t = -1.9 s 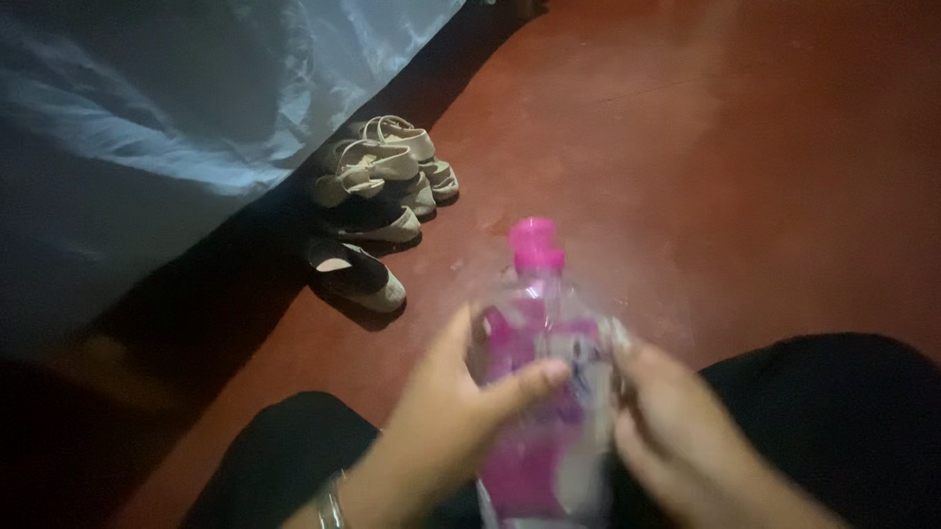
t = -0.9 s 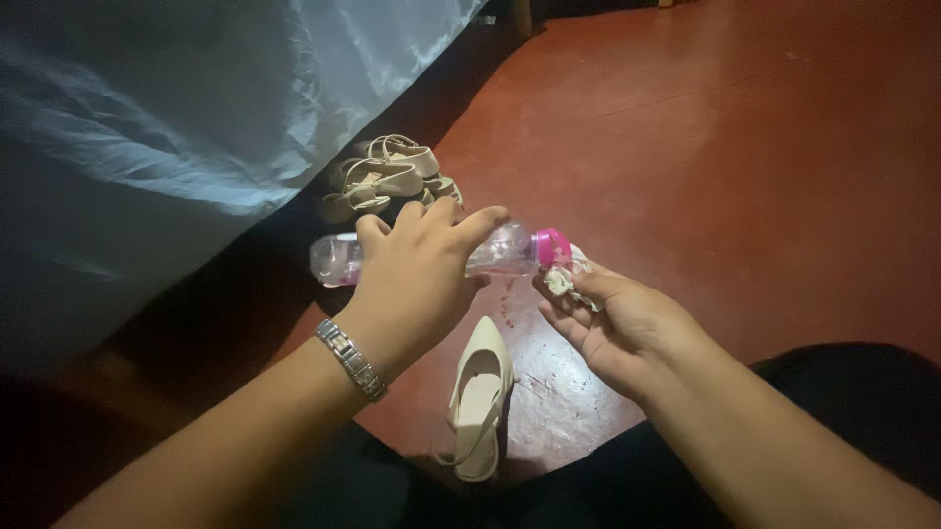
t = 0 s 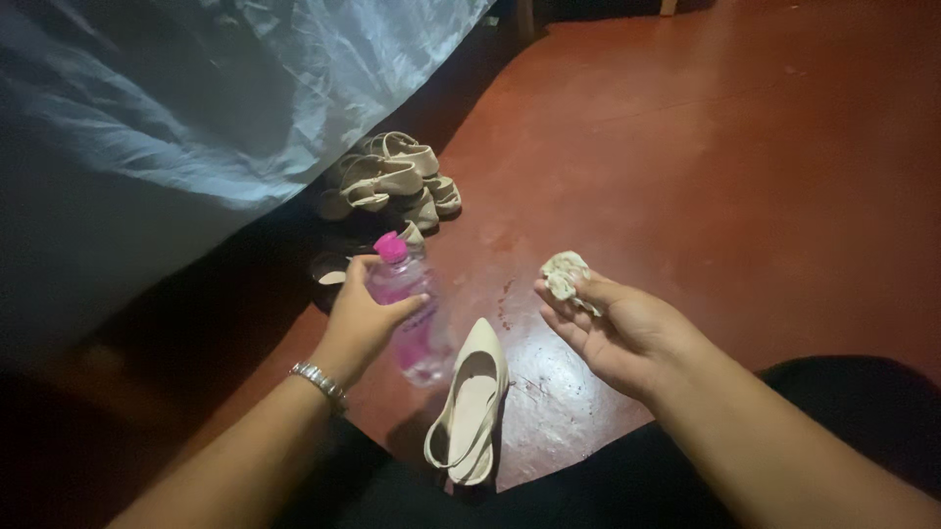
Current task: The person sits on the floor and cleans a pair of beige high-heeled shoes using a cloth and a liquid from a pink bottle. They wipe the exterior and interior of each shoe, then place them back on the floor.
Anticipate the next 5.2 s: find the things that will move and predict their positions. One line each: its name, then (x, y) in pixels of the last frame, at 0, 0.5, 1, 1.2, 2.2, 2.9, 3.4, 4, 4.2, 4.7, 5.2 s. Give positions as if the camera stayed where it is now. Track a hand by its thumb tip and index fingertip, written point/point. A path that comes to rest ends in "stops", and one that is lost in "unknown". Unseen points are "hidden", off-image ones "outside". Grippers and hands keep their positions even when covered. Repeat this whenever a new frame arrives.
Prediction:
clear alcohol bottle with pink cap: (412, 312) (356, 327) (368, 323) stops
crumpled white cloth: (568, 279) (571, 308) (584, 323) (590, 326) (590, 275) (529, 294) (505, 312) (519, 281) (567, 237) (517, 266) (504, 282)
beige slingback high-heeled shoe: (475, 400) (475, 400) (475, 400) (478, 394) (467, 271) (476, 279) (467, 305) (481, 283) (483, 270) (474, 269) (411, 239)
left hand: (426, 301)/(390, 263) (377, 319)/(344, 272) (414, 329)/(370, 270) (500, 380)/(480, 368) (434, 245)/(470, 247) (461, 255)/(478, 256) (468, 275)/(477, 279) (470, 268)/(492, 262) (471, 263)/(481, 258) (470, 251)/(475, 244) (446, 243)/(383, 245)
right hand: (580, 280)/(565, 272) (578, 307)/(568, 299) (591, 323)/(581, 318) (599, 325)/(590, 320) (595, 299)/(584, 261) (547, 294)/(529, 273) (540, 323)/(509, 304) (547, 296)/(524, 274) (571, 236)/(553, 223) (535, 258)/(514, 244) (531, 278)/(505, 264)

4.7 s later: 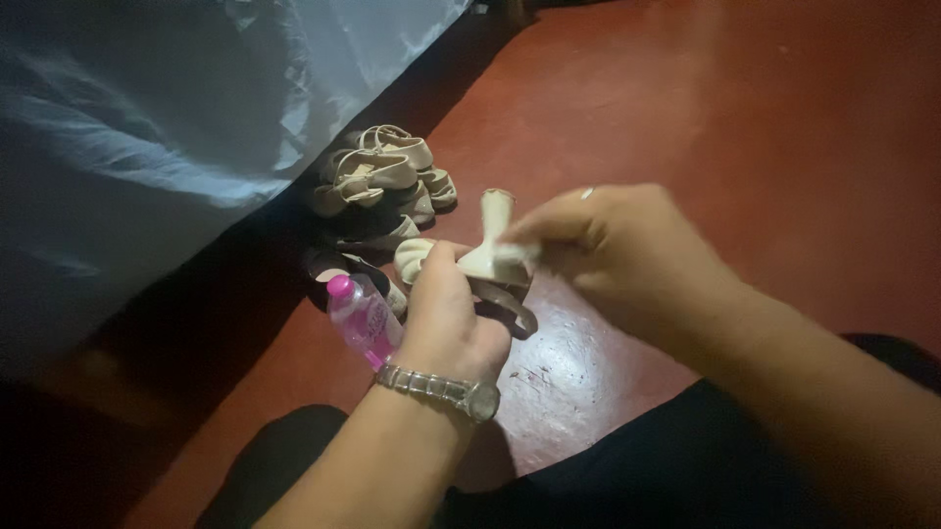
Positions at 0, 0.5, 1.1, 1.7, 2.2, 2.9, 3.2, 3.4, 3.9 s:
crumpled white cloth: (515, 256) (501, 273) (498, 225) (502, 227) (486, 223) (509, 210) (489, 242) (520, 237) (527, 195)
beige slingback high-heeled shoe: (470, 262) (405, 233) (358, 157) (371, 159) (364, 154) (439, 209) (438, 221) (451, 223) (466, 146)
left hand: (466, 243)/(471, 236) (441, 235)/(377, 240) (434, 168)/(336, 150) (448, 184)/(346, 161) (452, 194)/(335, 158) (439, 182)/(436, 172) (439, 203)/(453, 199) (419, 199)/(461, 192) (442, 136)/(490, 118)
right hand: (533, 248)/(510, 234) (529, 267)/(502, 254) (513, 219)/(494, 211) (513, 225)/(495, 210) (501, 224)/(473, 209) (531, 207)/(509, 194) (509, 239)/(484, 228) (541, 226)/(512, 214) (543, 184)/(514, 171)

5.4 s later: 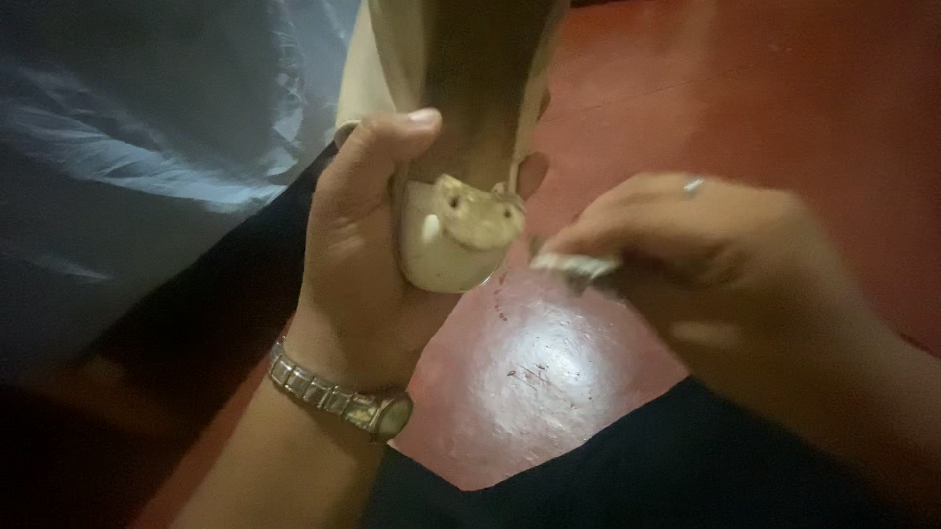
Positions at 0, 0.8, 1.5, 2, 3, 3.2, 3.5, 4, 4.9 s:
crumpled white cloth: (576, 267) (561, 176) (551, 234) (505, 225) (491, 251) (475, 238) (484, 279) (501, 295) (610, 264)
beige slingback high-heeled shoe: (459, 132) (423, 106) (404, 112) (419, 135) (473, 256) (483, 269) (483, 283) (495, 294) (492, 303)
left hand: (442, 119)/(475, 95) (400, 66)/(453, 85) (360, 69)/(388, 8) (381, 115)/(428, 69) (465, 232)/(484, 229) (492, 253)/(505, 242) (515, 318)/(519, 281) (507, 344)/(518, 294) (480, 291)/(487, 295)
right hand: (570, 268)/(546, 242) (538, 185)/(532, 158) (529, 224)/(502, 217) (511, 246)/(494, 224) (505, 244)/(479, 230) (490, 237)/(470, 230) (506, 269)/(477, 257) (521, 287)/(493, 278) (609, 271)/(590, 261)

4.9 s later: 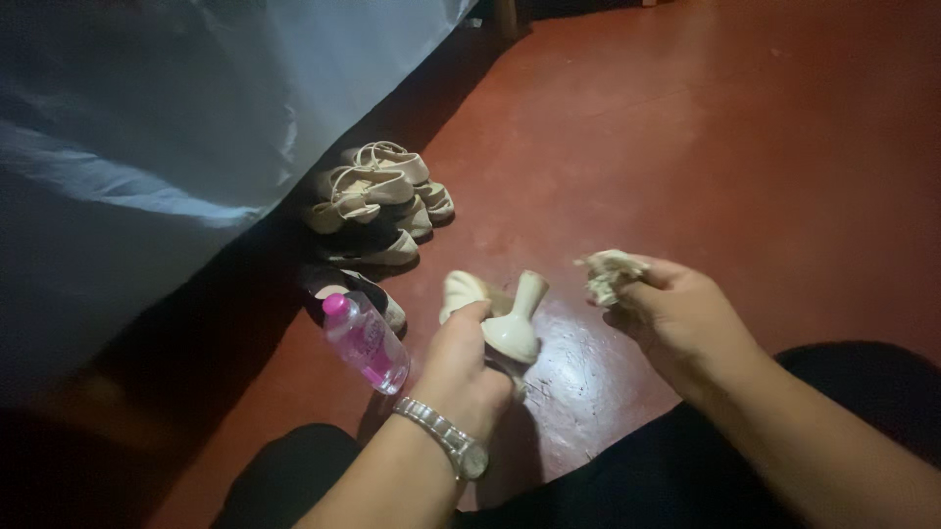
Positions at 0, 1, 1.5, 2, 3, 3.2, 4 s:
crumpled white cloth: (612, 276) (589, 337) (562, 340) (571, 343) (572, 352) (568, 352) (608, 335)
beige slingback high-heeled shoe: (493, 316) (481, 333) (478, 340) (406, 188) (277, 358) (184, 306) (473, 293)
left hand: (480, 304)/(487, 307) (500, 354)/(497, 328) (488, 412)/(470, 385) (367, 253)/(354, 240) (268, 381)/(256, 382) (202, 369)/(177, 371) (456, 322)/(447, 319)
right hand: (611, 284)/(591, 273) (595, 341)/(585, 341) (573, 349)/(567, 344) (578, 347)/(566, 342) (578, 357)/(563, 348) (580, 361)/(566, 351) (615, 338)/(605, 328)

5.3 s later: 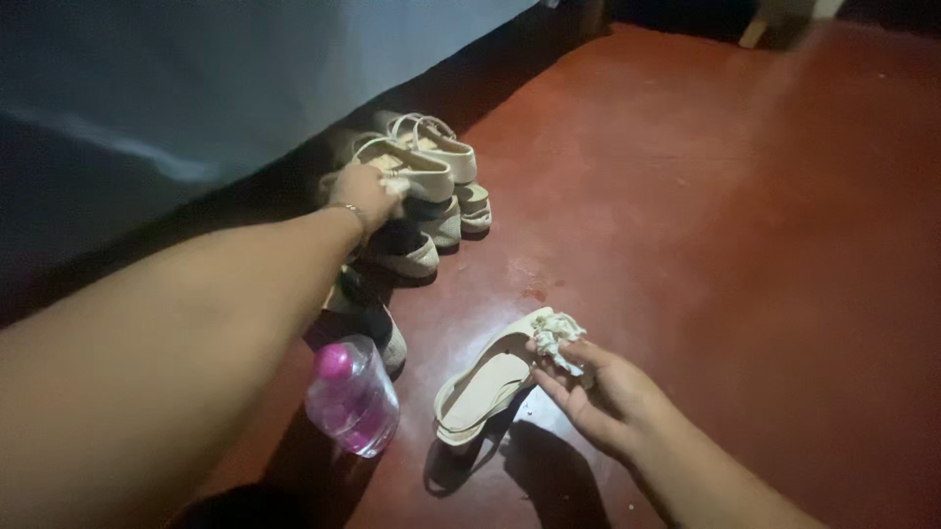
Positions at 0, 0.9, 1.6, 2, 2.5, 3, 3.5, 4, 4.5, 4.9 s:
clear alcohol bottle with pink cap: (353, 400) (353, 400) (353, 400) (353, 400) (353, 400) (357, 469) (344, 521) outside outside outside
crumpled white cloth: (557, 341) (589, 351) (649, 471) (668, 439) (607, 473) (575, 475) (584, 476) (566, 508) (562, 527) outside
beige slingback high-heeled shoe: (375, 188) (565, 293) outside outside outside outside stops
left hand: (409, 190)/(385, 189) (509, 359)/(508, 360) outside outside outside/(534, 528) (345, 435)/(335, 403) (306, 482)/(306, 454) (476, 509)/(496, 472) outside/(569, 522) outside
right hand: (566, 344)/(550, 338) (591, 340)/(572, 335) (651, 465)/(636, 465) (674, 438)/(662, 429) (614, 490)/(605, 469) (592, 479)/(574, 474) (580, 472)/(573, 468) (568, 498)/(559, 493) outside outside

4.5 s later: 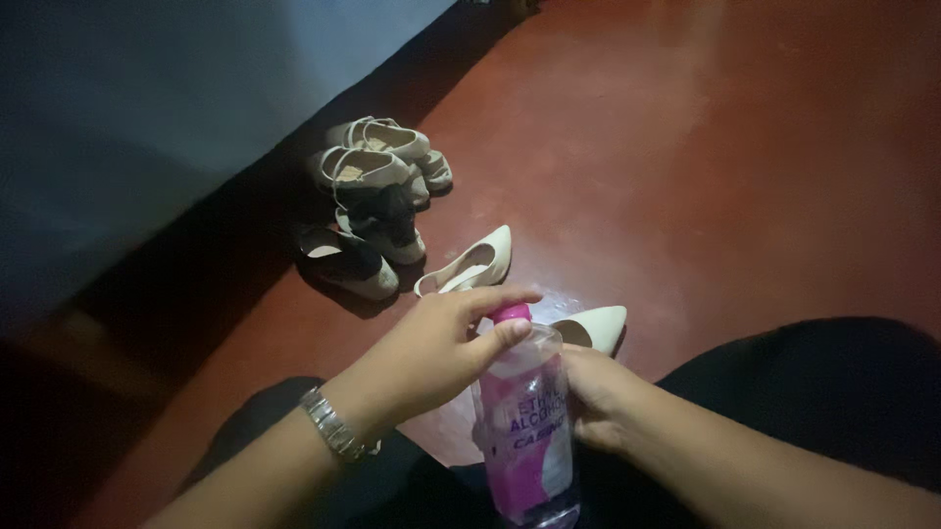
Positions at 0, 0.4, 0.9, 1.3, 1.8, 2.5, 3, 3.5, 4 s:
clear alcohol bottle with pink cap: (525, 422) (509, 433) (499, 449) (498, 451) (507, 431) (452, 304) (427, 294) (358, 296) (292, 310)
crumpled white cloth: (539, 335) (534, 342) (508, 351) (513, 349) (536, 344) (538, 305) (526, 326) (547, 290) (555, 307)
left hand: (526, 325)/(539, 296) (528, 337)/(495, 330) (491, 348)/(424, 389) (466, 336)/(449, 336) (517, 412)/(509, 388) (462, 336)/(465, 262) (442, 339)/(465, 269) (360, 282)/(333, 247) (307, 298)/(243, 237)
right hand: (523, 342)/(504, 353) (515, 348)/(495, 343) (508, 358)/(488, 359) (499, 355)/(486, 358) (528, 348)/(512, 342) (546, 314)/(530, 308) (536, 320)/(517, 320) (558, 298)/(542, 290) (564, 315)/(556, 308)

